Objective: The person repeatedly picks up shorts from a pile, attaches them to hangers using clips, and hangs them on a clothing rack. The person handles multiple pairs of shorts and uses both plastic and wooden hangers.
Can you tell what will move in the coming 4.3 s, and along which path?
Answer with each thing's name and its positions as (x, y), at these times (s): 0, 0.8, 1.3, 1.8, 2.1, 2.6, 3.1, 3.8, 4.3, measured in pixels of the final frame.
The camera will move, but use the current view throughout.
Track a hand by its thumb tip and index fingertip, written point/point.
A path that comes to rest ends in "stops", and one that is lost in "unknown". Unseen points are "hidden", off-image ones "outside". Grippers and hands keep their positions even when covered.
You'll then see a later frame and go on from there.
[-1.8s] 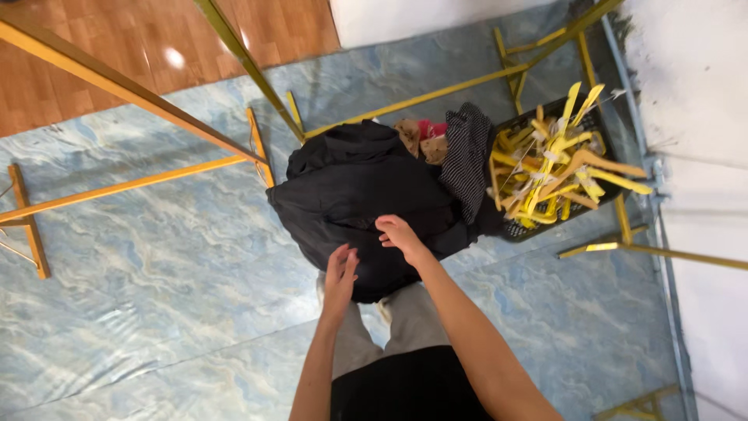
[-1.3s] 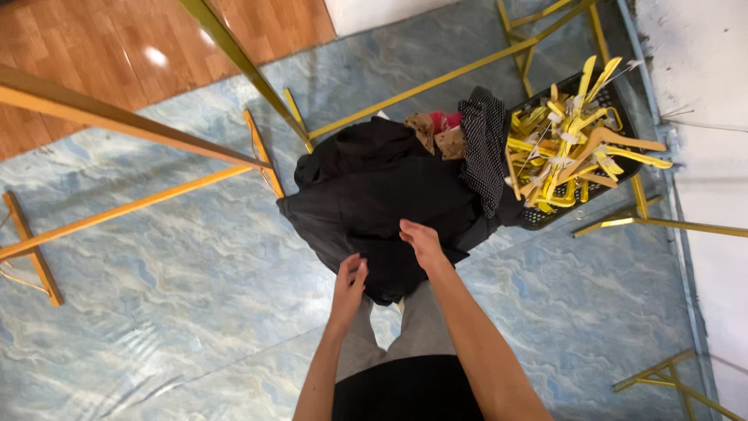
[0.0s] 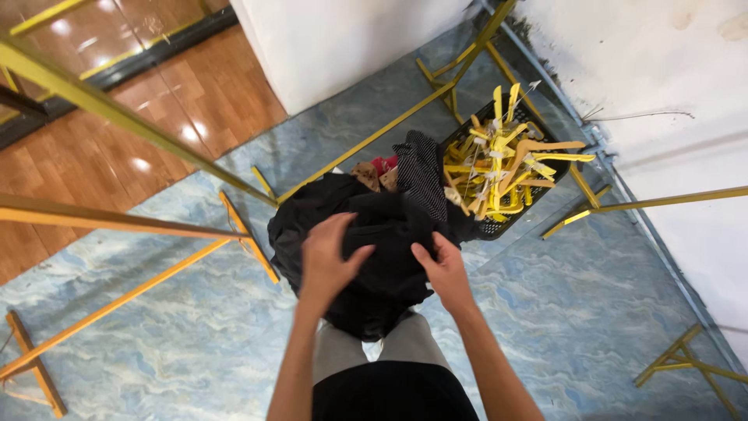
black shorts: (386, 251) (404, 250) (433, 323) (477, 342) (505, 340) (650, 308) (596, 297) (495, 266) (489, 215)
left hand: (366, 251)/(349, 221) (439, 252)/(432, 254) (440, 335)/(435, 345) (458, 349)/(475, 338) (477, 346)/(496, 333) (634, 335)/(626, 308) (591, 319)/(583, 305) (529, 281)/(518, 281) (516, 218)/(508, 215)
right hand: (415, 248)/(412, 241) (425, 296)/(437, 246) (494, 346)/(482, 314) (533, 347)/(522, 321) (633, 352)/(628, 335) outside (708, 292)/(679, 279) (547, 215)/(538, 214) (479, 190)/(473, 195)

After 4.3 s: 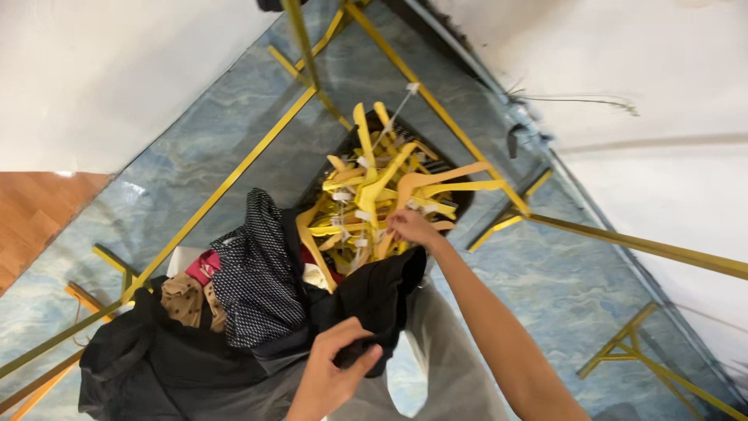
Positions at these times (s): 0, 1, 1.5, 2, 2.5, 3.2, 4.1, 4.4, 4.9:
black shorts: (372, 304) (365, 286) (365, 277) (354, 271) (354, 272) (345, 274) (309, 367) outside outside
yellow plastic hanger: (379, 187) (398, 158) (391, 168) (376, 187) (379, 191) (379, 184) (477, 341) outside outside
left hand: (379, 353)/(370, 346) (392, 336)/(379, 329) (395, 326)/(385, 320) (362, 299)/(352, 307) (358, 293)/(352, 305) (341, 294)/(339, 303) (305, 384)/(276, 373) outside outside
right hand: (388, 220)/(387, 221) (392, 224)/(395, 219) (398, 220)/(397, 216) (397, 237)/(395, 229) (394, 244)/(394, 231) (393, 248)/(389, 244) (542, 301)/(529, 290) (530, 331)/(524, 326) (563, 353)/(557, 345)

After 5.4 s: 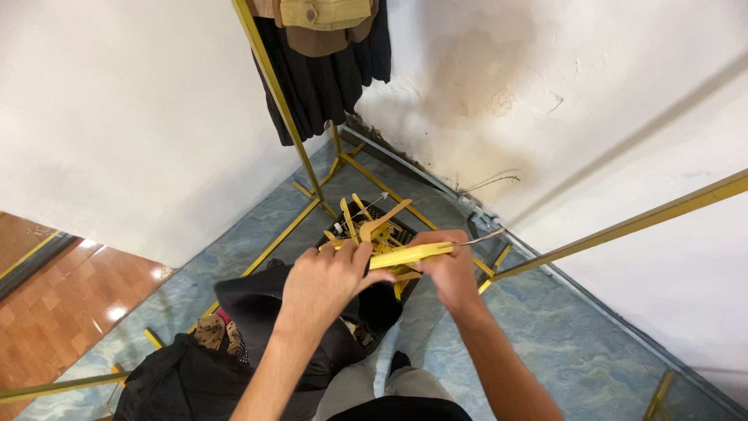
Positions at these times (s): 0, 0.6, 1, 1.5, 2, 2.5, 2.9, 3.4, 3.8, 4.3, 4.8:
black shorts: (316, 322) (299, 307) (286, 311) (302, 321) (277, 320) (312, 304) (369, 306) (464, 262) (415, 238) (307, 71) (304, 60)
yellow plastic hanger: (403, 255) (359, 216) (319, 244) (312, 267) (314, 263) (456, 267) (609, 194) (725, 85) outside outside outside
left hand: (391, 278)/(351, 257) (311, 250)/(265, 241) (261, 278)/(226, 264) (281, 287)/(255, 267) (274, 288)/(242, 266) (210, 327)/(183, 254) (364, 389)/(350, 342) (331, 375)/(304, 303) (229, 209)/(217, 172) (130, 91)/(97, 87) (224, 70)/(198, 59)
right hand: (416, 255)/(408, 251) (387, 308)/(388, 272) (407, 246)/(408, 231) (377, 275)/(379, 265) (353, 293)/(374, 270) (485, 299)/(508, 282) (622, 242)/(668, 238) outside (661, 75)/(719, 57) outside outside

